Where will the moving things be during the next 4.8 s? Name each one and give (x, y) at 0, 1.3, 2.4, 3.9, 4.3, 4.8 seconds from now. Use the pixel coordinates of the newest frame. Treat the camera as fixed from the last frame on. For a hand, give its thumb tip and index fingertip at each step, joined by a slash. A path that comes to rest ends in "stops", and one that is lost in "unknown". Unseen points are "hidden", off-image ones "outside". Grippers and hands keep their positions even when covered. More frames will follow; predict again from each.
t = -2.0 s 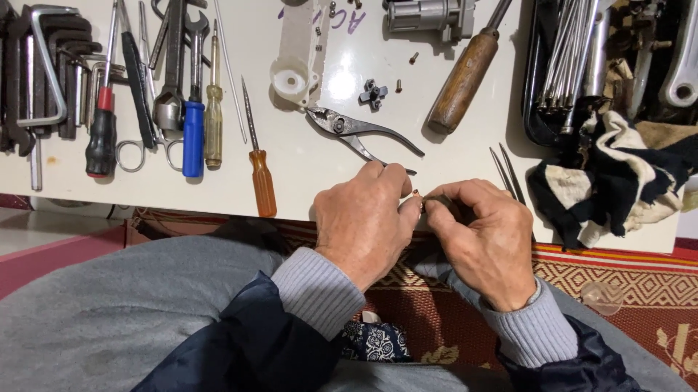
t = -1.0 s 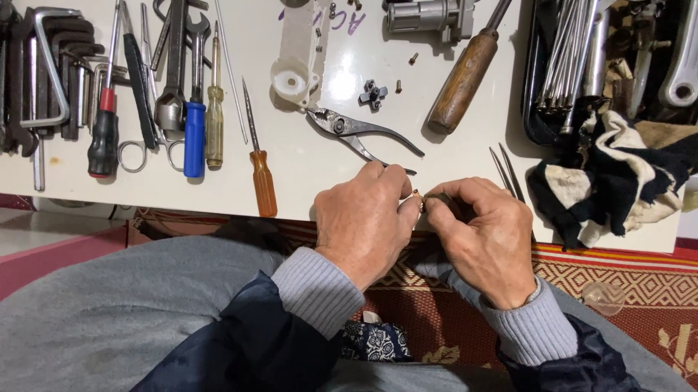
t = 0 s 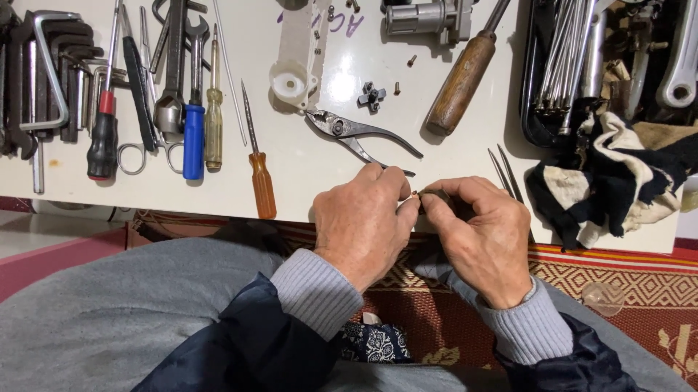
small copper contact ring: (416, 194) (414, 194) (414, 194) (415, 206) (415, 210) (424, 212)
dark folded sandpaper piece: (441, 197) (437, 194) (437, 193) (463, 206) (460, 205) (457, 219)
left hand: (416, 199)/(400, 195) (415, 200)/(400, 198) (416, 200)/(400, 196) (421, 212)/(412, 195) (408, 212)/(414, 196) (415, 208)/(421, 204)
right hand: (428, 196)/(427, 191) (424, 191)/(423, 187) (425, 189)/(422, 187) (459, 211)/(453, 203) (455, 208)/(450, 195) (451, 220)/(451, 216)

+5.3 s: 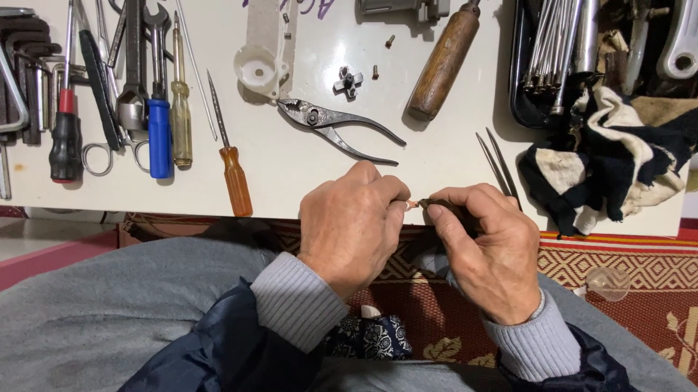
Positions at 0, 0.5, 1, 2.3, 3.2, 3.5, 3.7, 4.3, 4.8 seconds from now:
right hand: (436, 208)/(435, 202) (432, 205)/(429, 204) (434, 209)/(434, 207) (428, 210)/(430, 208) (430, 209)/(431, 207) (431, 210)/(432, 207) (431, 211)/(433, 208) (428, 217)/(431, 217) (427, 214)/(430, 214)

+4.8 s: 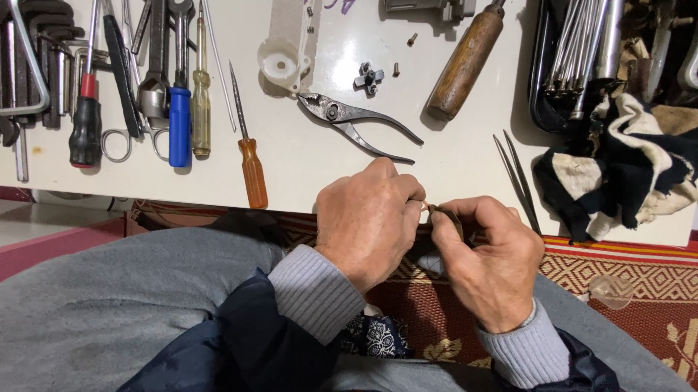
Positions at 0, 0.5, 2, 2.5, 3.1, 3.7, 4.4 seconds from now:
left hand: (419, 196)/(419, 201) (418, 195)/(416, 202) (421, 197)/(418, 203) (418, 193)/(413, 197) (417, 195)/(409, 198) (418, 195)/(408, 198) (412, 198)/(406, 207)

